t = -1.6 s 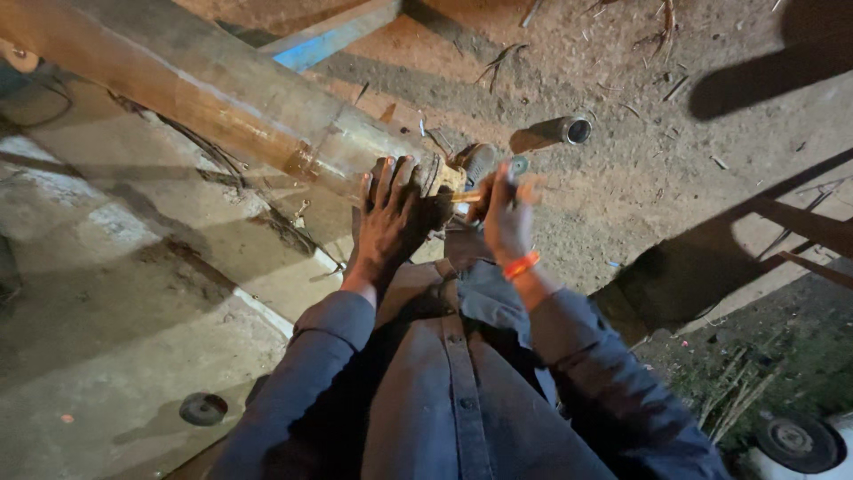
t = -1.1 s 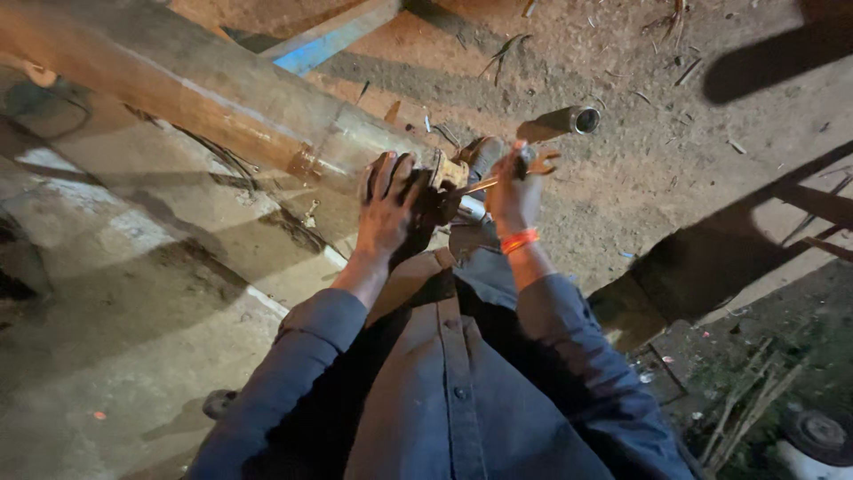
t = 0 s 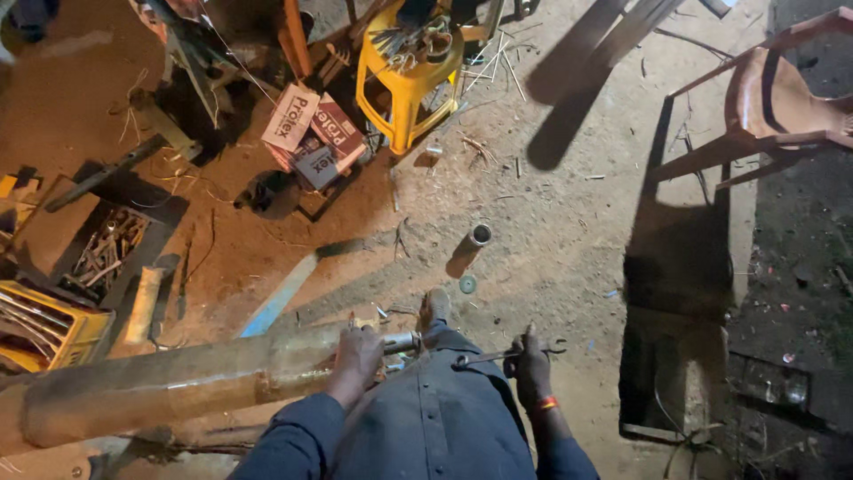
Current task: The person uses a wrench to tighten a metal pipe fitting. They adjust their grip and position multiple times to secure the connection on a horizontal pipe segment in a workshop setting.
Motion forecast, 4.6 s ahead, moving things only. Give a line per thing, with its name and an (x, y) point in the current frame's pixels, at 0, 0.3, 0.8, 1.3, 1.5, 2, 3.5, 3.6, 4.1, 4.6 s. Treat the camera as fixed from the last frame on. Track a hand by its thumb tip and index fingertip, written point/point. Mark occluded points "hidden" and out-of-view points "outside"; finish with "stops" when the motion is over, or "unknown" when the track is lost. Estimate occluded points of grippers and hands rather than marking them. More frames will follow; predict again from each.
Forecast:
open-ended steel wrench: (509, 355) (513, 356) (454, 346) (490, 372) (512, 435) outside (356, 422) (362, 419) (375, 434) (371, 426)
large metal pipe with rusty end fitting: (173, 384) (173, 382) (179, 386) (174, 383) (176, 380) (179, 360) (200, 372) (188, 374) (184, 378) (180, 376)
left hand: (374, 352)/(372, 347) (372, 356)/(367, 353) (369, 383)/(338, 336) (361, 377)/(349, 327) (356, 380)/(347, 323) (336, 374)/(317, 312) (348, 391)/(351, 323) (336, 399)/(345, 330) (349, 402)/(351, 341) (344, 388)/(353, 324)
right hand: (532, 325)/(521, 351) (536, 328)/(522, 354) (469, 332)/(461, 355) (503, 365)/(491, 382) (549, 429)/(512, 430) (494, 477)/outside (360, 422)/(349, 448) (364, 423)/(357, 448) (377, 428)/(369, 459) (371, 429)/(358, 464)

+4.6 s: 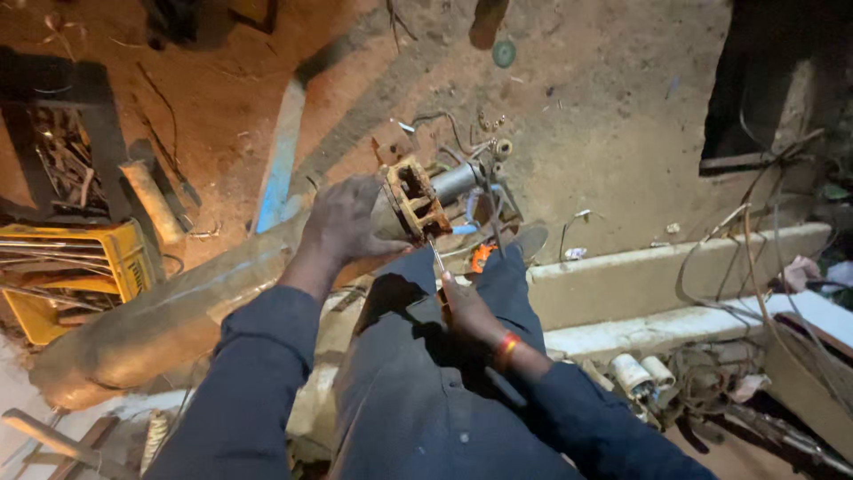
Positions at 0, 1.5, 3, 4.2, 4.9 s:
open-ended steel wrench: (443, 269) (442, 255) (459, 243) (469, 150) (463, 123)
large metal pipe with rusty end fitting: (220, 293) (243, 290) (283, 231) (311, 237) (296, 233)
left hand: (402, 251)/(382, 173) (442, 208)/(428, 161) (426, 233)/(433, 220) (406, 260)/(407, 229) (704, 303)/(675, 265)
right hand: (445, 273)/(442, 307) (449, 310)/(459, 304) (505, 233)/(492, 212) (411, 97)/(451, 94) (468, 136)/(471, 84)

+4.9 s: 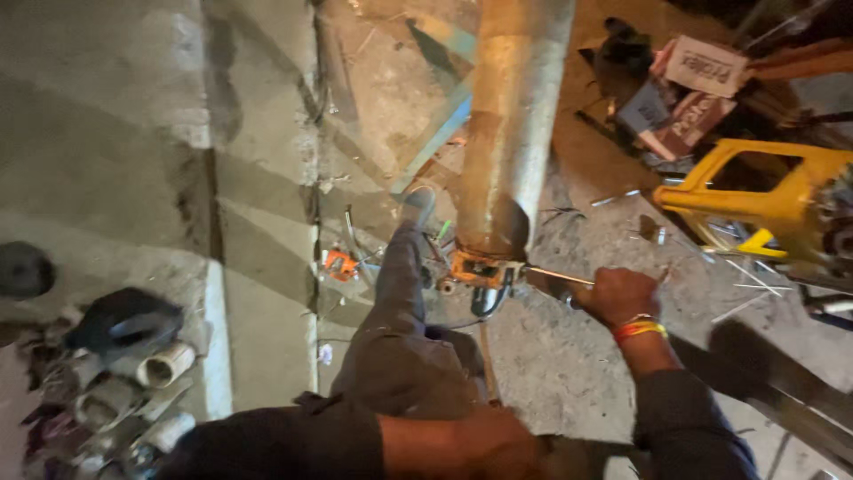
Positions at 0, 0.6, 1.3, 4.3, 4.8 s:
open-ended steel wrench: (576, 280) (579, 252) (603, 263) hidden hidden
long screwdriver with orange handle: hidden hidden hidden (356, 249) (354, 273)
left hand: outside/(549, 465) (490, 406)/(488, 391) (420, 251)/(413, 240) (305, 332)/(291, 331) unknown
right hand: (570, 284)/(604, 289) (560, 264)/(598, 260) (587, 270)/(628, 267) unknown

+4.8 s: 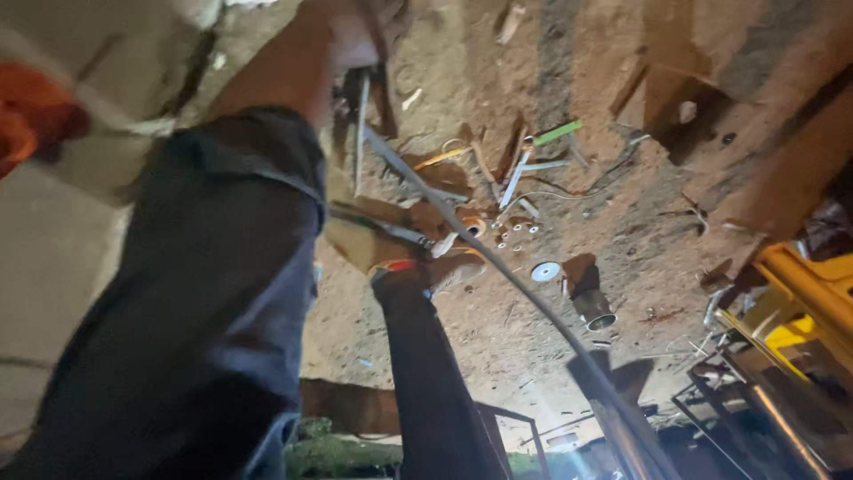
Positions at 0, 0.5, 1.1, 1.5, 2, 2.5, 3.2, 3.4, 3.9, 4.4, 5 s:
open-ended steel wrench: hidden hidden outside outside outside outside outside (826, 475) outside outside outside
long screwdriver with orange handle: (350, 134) (322, 233) outside hidden outside outside outside outside outside outside outside

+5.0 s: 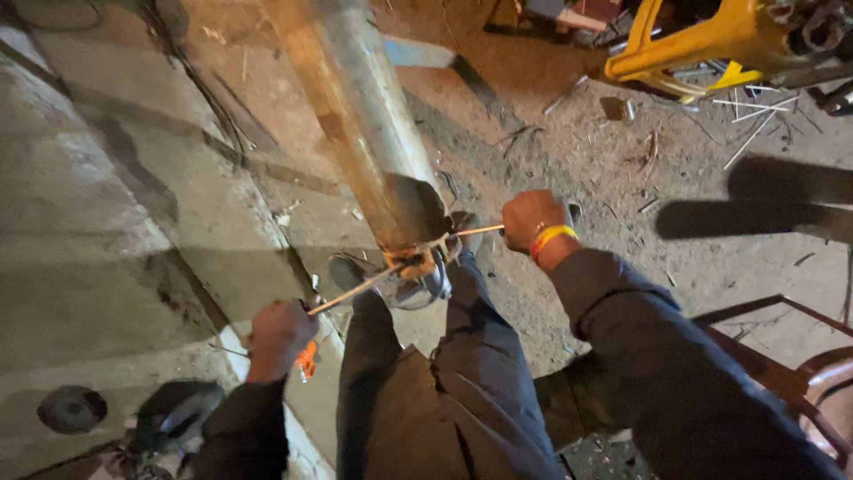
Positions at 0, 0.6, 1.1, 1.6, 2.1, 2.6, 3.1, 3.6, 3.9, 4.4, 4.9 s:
open-ended steel wrench: (498, 228) (510, 240) (495, 232) (534, 229) (492, 233) (495, 229) (500, 228) (509, 237) (510, 230) (507, 219) (502, 217)
long screwdriver with orange handle: (340, 297) (350, 316) (347, 334) (322, 308) (325, 296) (339, 297) (339, 305) (351, 315) (349, 321) stops
left hand: (315, 313)/(302, 320) (325, 317)/(313, 330) (322, 326)/(307, 345) (304, 311)/(287, 324) (307, 297)/(289, 313) (322, 299)/(303, 313) (323, 310)/(309, 323) (327, 314)/(315, 330) (327, 322)/(316, 333) (330, 317)/(318, 335) (327, 331)/(316, 336)
right hand: (500, 231)/(518, 225) (516, 231)/(516, 233) (489, 220)/(492, 220) (531, 236)/(544, 222) (474, 238)/(517, 237) (480, 231)/(521, 224) (494, 233)/(517, 218) (520, 230)/(512, 229) (521, 228)/(509, 223) (515, 215)/(519, 210) (508, 209)/(509, 204)

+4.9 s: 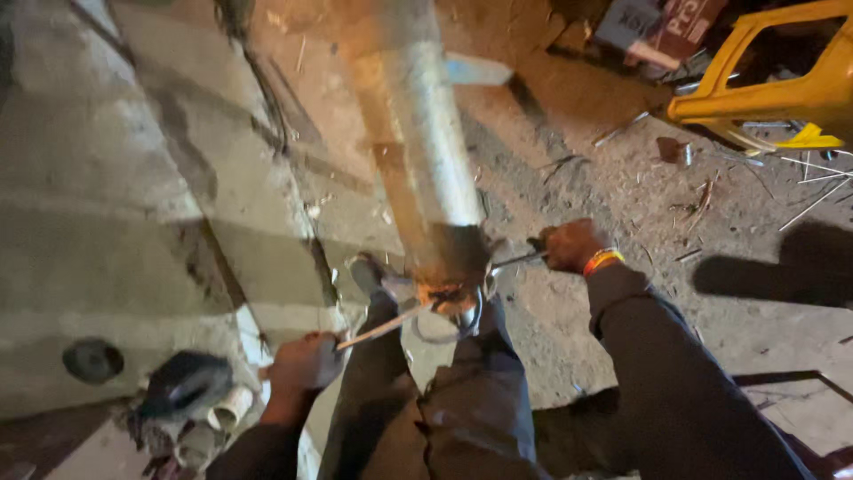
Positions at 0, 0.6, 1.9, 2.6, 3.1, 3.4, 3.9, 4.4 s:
open-ended steel wrench: (536, 256) (594, 254) (564, 320) (572, 274) (563, 272) (528, 262) (531, 260) (534, 270)
long screwdriver with orange handle: (360, 339) (349, 318) (350, 343) (402, 283) (398, 301) (400, 337) (407, 352) (411, 356)
large metal pipe with rusty end fitting: (413, 133) (413, 133) (413, 133) (413, 133) (429, 158) (421, 155) (426, 153) (419, 172)
L-shaped socket wrench: (441, 320) (441, 320) (441, 320) (439, 318) (433, 321) (439, 347) (438, 353) (436, 363)
left hand: (341, 344)/(330, 346) (333, 335)/(321, 338) (328, 374)/(318, 374) (408, 293)/(398, 283) (391, 310)/(369, 321) (386, 366)/(367, 364) (387, 393)/(366, 396) (382, 406)/(369, 403)
right hand: (544, 249)/(545, 243) (594, 264)/(610, 261) (546, 313)/(535, 337) (546, 258)/(538, 241) (537, 252)/(524, 238) (520, 241)/(503, 230) (512, 242)/(488, 233) (519, 256)/(497, 245)

